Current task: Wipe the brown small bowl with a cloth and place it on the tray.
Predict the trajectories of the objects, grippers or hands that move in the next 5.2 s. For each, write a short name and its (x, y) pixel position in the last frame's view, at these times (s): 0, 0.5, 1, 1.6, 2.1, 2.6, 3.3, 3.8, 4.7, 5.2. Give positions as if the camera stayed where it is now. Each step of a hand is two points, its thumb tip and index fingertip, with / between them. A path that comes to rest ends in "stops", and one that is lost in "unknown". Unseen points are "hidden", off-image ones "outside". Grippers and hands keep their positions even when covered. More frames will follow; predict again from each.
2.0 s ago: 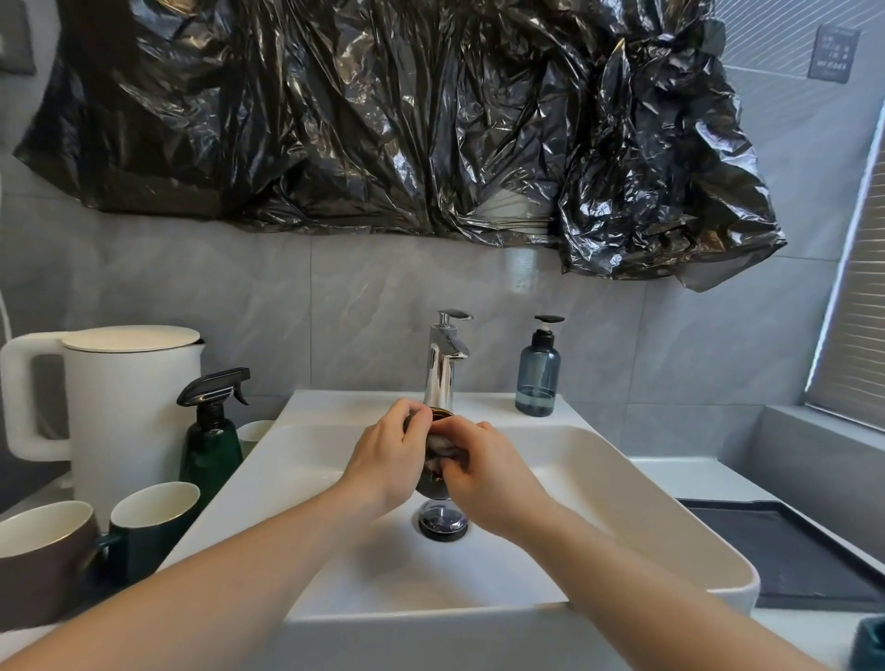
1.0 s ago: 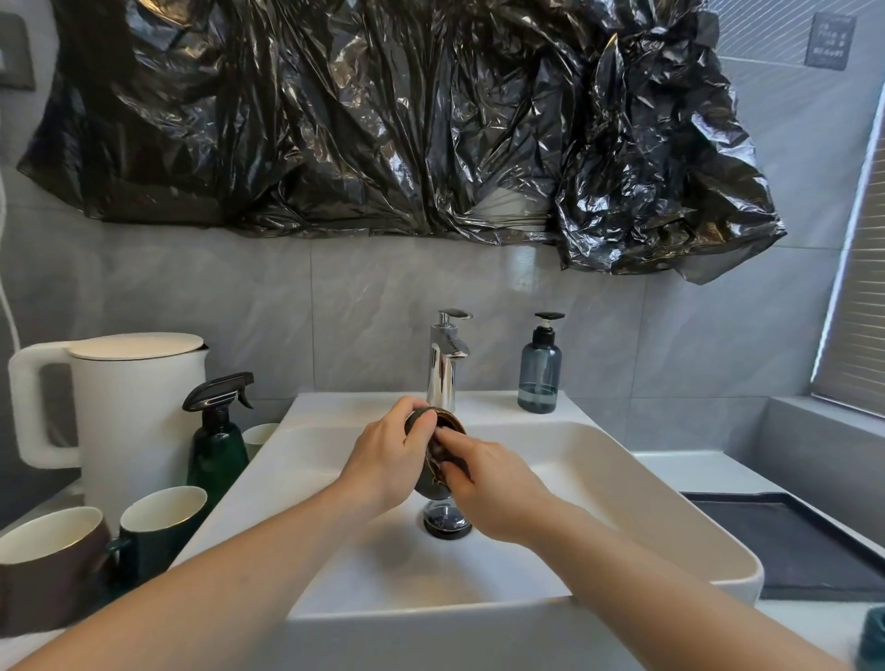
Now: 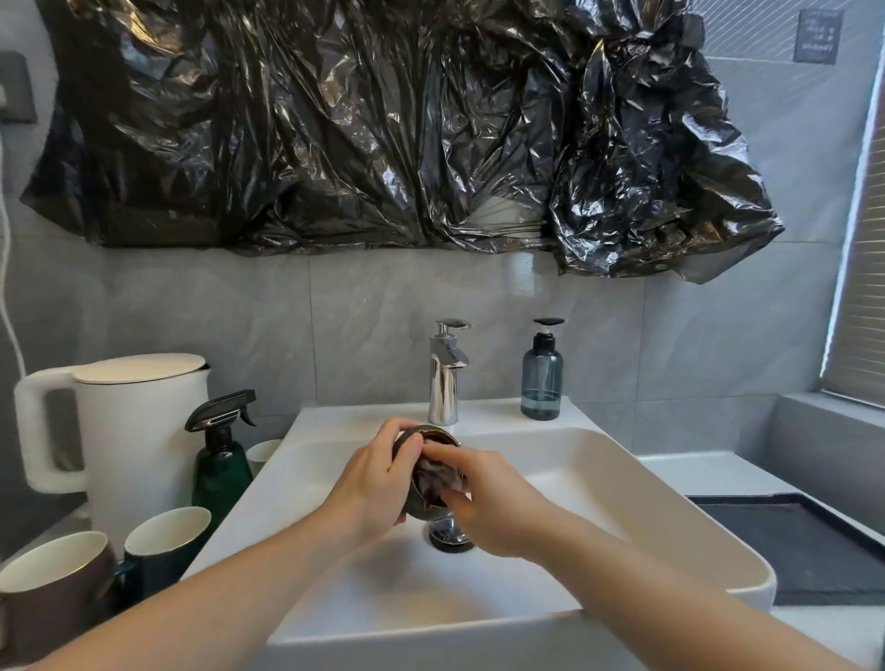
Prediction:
small brown bowl: (430, 472) (430, 471) (424, 467) (425, 471) (426, 455) (431, 464) (429, 467) (440, 471) (424, 468) (436, 489)
gray cloth: (437, 477) (439, 473) (431, 471) (431, 469) (436, 472) (437, 451) (429, 478) (450, 437) (480, 422) (475, 460)
left hand: (418, 430)/(429, 434) (415, 428)/(427, 431) (408, 421)/(422, 425) (409, 424)/(424, 428) (413, 421)/(421, 417) (413, 420)/(427, 421) (413, 425)/(427, 425) (423, 422)/(435, 423) (411, 434)/(409, 419) (416, 458)/(429, 415)
right hand: (448, 483)/(406, 450) (448, 469)/(427, 439) (452, 476)/(401, 442) (421, 479)/(399, 462) (420, 471)/(431, 478) (426, 454)/(415, 427) (420, 482)/(413, 491) (434, 441)/(455, 447) (481, 422)/(496, 426) (475, 437)/(473, 464)

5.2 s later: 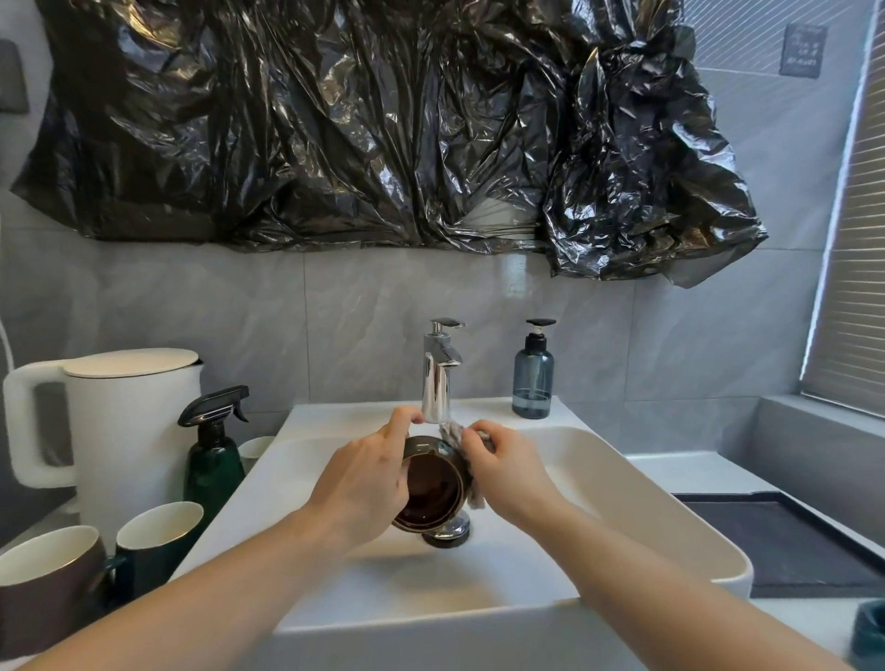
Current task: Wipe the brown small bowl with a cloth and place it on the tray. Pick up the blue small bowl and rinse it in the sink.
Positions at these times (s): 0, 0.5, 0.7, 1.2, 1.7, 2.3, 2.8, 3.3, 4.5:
small brown bowl: (429, 484) (400, 454) (407, 456) (421, 464) (582, 434) (701, 499) (701, 516) (707, 509) (707, 509)
gray cloth: (467, 457) (463, 499) (508, 470) (534, 496) stops
small faceted blue-green bowl: (871, 636) (871, 636) (871, 636) (871, 636) (871, 636) (871, 636) (871, 636) (871, 636) (701, 466)
left hand: (409, 454)/(423, 412) (364, 435)/(379, 422) (369, 439)/(390, 420) (387, 449)/(406, 437) (529, 386)/(527, 410) (465, 495)/(474, 498) (472, 498)/(483, 500) (469, 504)/(482, 504) (478, 511)/(465, 488)
right hand: (468, 434)/(465, 460) (471, 448)/(472, 476) (510, 436)/(506, 451) (503, 465)/(512, 442) (610, 424)/(593, 429) (732, 500)/(733, 501) (737, 522)/(735, 524) (796, 522)/(788, 487) (668, 516)/(674, 401)

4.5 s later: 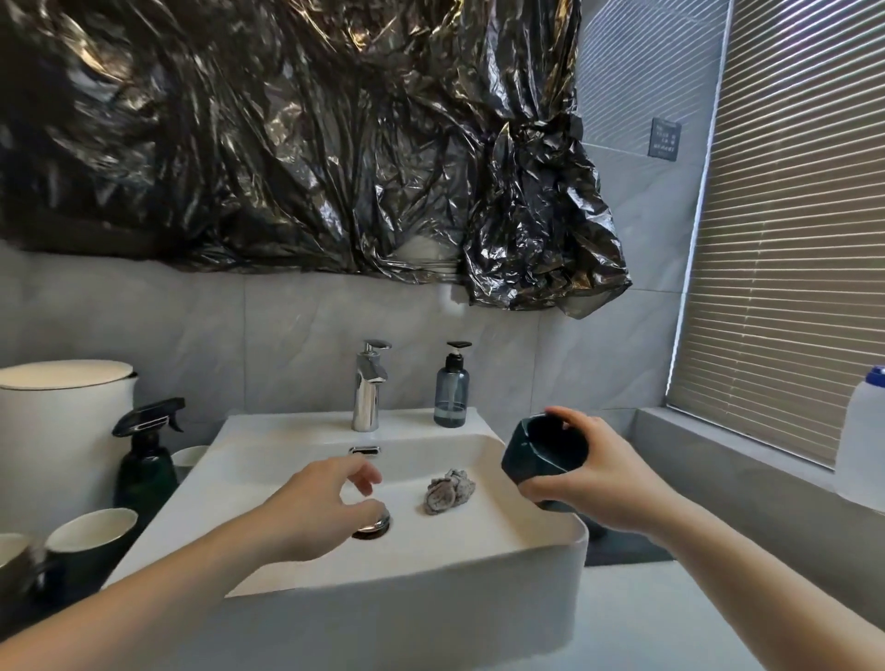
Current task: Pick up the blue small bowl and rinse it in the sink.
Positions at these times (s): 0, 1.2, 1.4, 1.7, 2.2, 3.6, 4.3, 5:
small faceted blue-green bowl: (545, 459) (364, 430) (361, 424) (364, 423) (368, 428) stops
left hand: (389, 501)/(380, 483) (395, 464)/(359, 413) (391, 453)/(352, 410) (395, 451)/(355, 408) (403, 456)/(360, 412) stops
right hand: (521, 496)/(539, 412) (398, 350)/(391, 335) (388, 345)/(381, 340) (387, 340)/(384, 336) (386, 331)/(385, 326) (378, 352)/(381, 319) (386, 346)/(380, 323) (386, 348)/(381, 325)

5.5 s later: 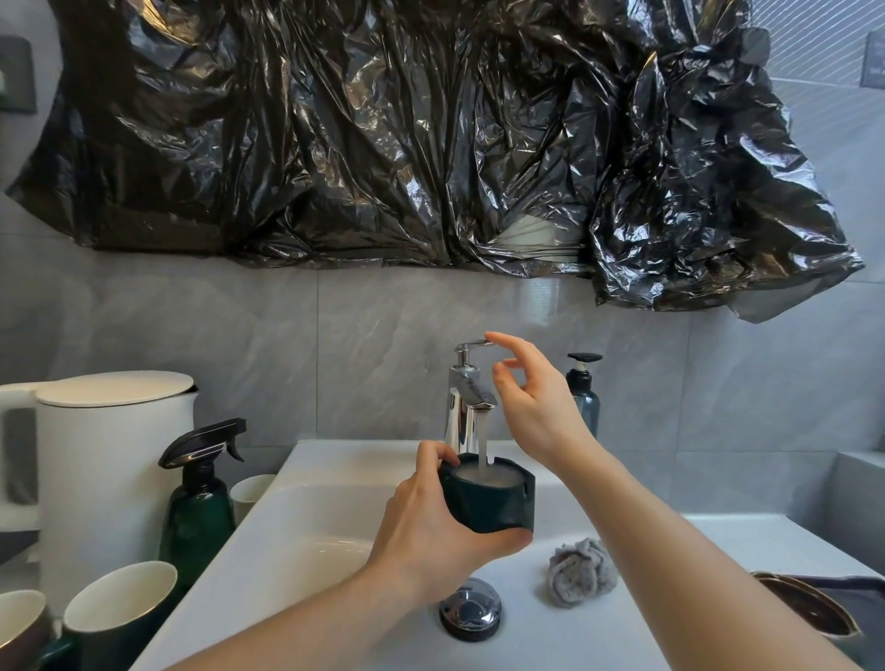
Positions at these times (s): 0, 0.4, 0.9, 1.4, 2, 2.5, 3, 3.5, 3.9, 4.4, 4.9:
small faceted blue-green bowl: (488, 493) (485, 493) (486, 495) (478, 515) (477, 516) (474, 516) (472, 507) (470, 501) (466, 495) (459, 492) (464, 485)
left hand: (536, 537)/(465, 463) (535, 540)/(462, 461) (542, 540)/(459, 468) (520, 575)/(451, 467) (426, 494)/(433, 534) (429, 488)/(416, 533) (424, 484)/(412, 525) (424, 482)/(448, 509) (419, 483)/(449, 458) (410, 478)/(436, 449) (410, 483)/(437, 440)
right hand: (500, 361)/(489, 333) (507, 364)/(487, 354) (533, 458)/(515, 492) (506, 482)/(495, 523) (516, 480)/(505, 519) (513, 481)/(504, 517) (511, 480)/(493, 505) (508, 477)/(482, 470) (501, 479)/(483, 454) (486, 490)/(486, 439) (489, 503)/(482, 441)

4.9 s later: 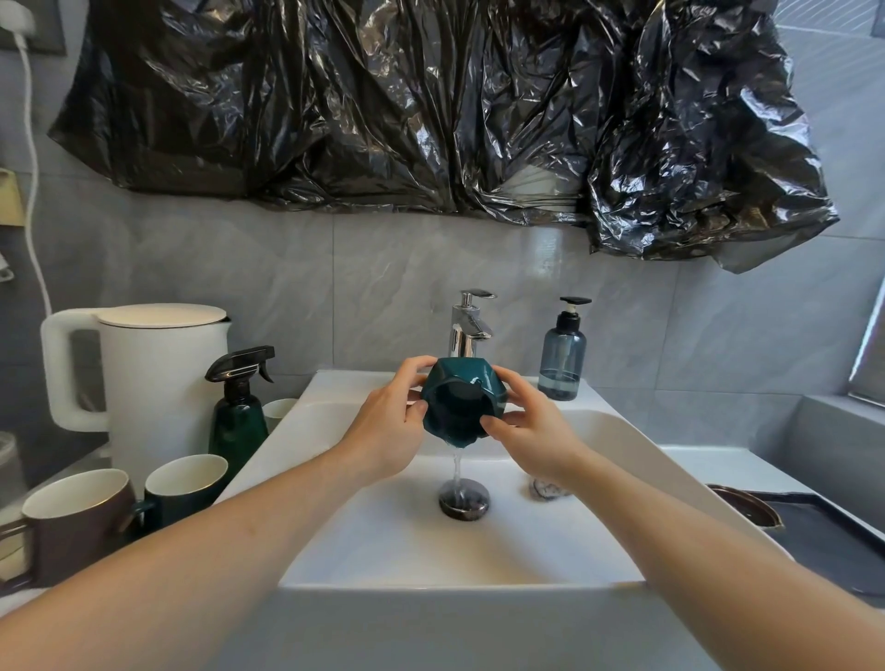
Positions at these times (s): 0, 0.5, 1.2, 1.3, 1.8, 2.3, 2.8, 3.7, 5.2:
small faceted blue-green bowl: (462, 401) (468, 403) (477, 387) (477, 388) (480, 387) (480, 388) (480, 389) (489, 411) (481, 425)
left hand: (417, 399)/(440, 364) (442, 385)/(455, 364) (507, 433)/(470, 367) (502, 431)/(468, 368) (511, 426)/(470, 368) (511, 426)/(471, 368) (508, 429)/(470, 369) (483, 385)/(483, 389) (441, 400)/(446, 426)
right hand: (483, 415)/(479, 366) (498, 385)/(481, 385) (511, 353)/(495, 386) (520, 330)/(506, 354) (494, 288)/(488, 285) (494, 281)/(492, 275) (506, 282)/(501, 284) (513, 382)/(503, 407) (508, 393)/(509, 423)

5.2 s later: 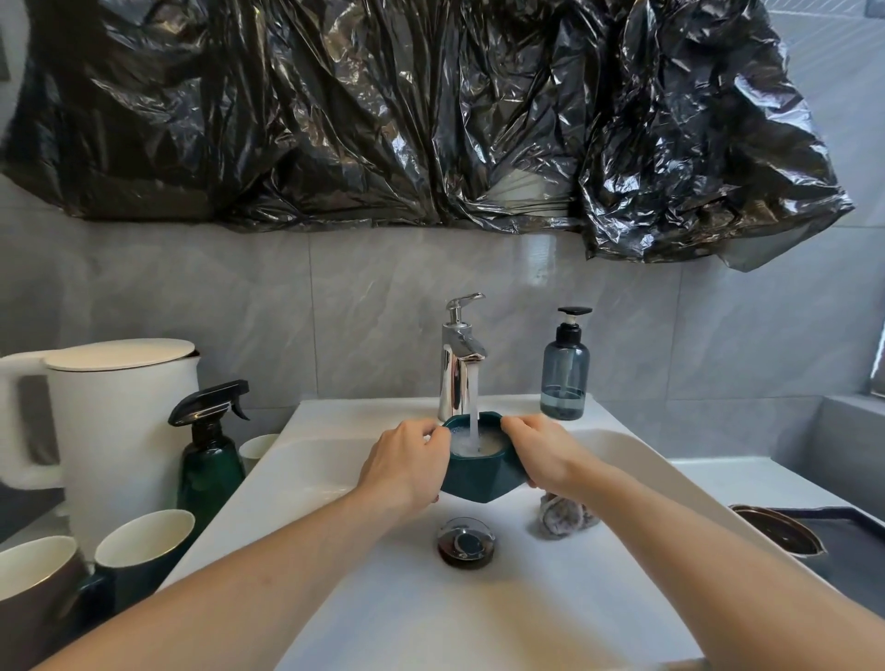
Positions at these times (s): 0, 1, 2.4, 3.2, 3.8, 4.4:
small faceted blue-green bowl: (480, 457) (476, 450) (476, 464) (461, 455) (468, 447) (494, 455)
left hand: (433, 432)/(441, 461) (441, 421)/(457, 425) (432, 424)/(438, 453) (425, 406)/(428, 435) (447, 409)/(452, 422) (451, 446)/(463, 462)
right hand: (508, 418)/(511, 453) (500, 416)/(484, 428) (510, 438)/(502, 475) (490, 438)/(479, 470) (500, 436)/(490, 455) (517, 424)/(519, 452)

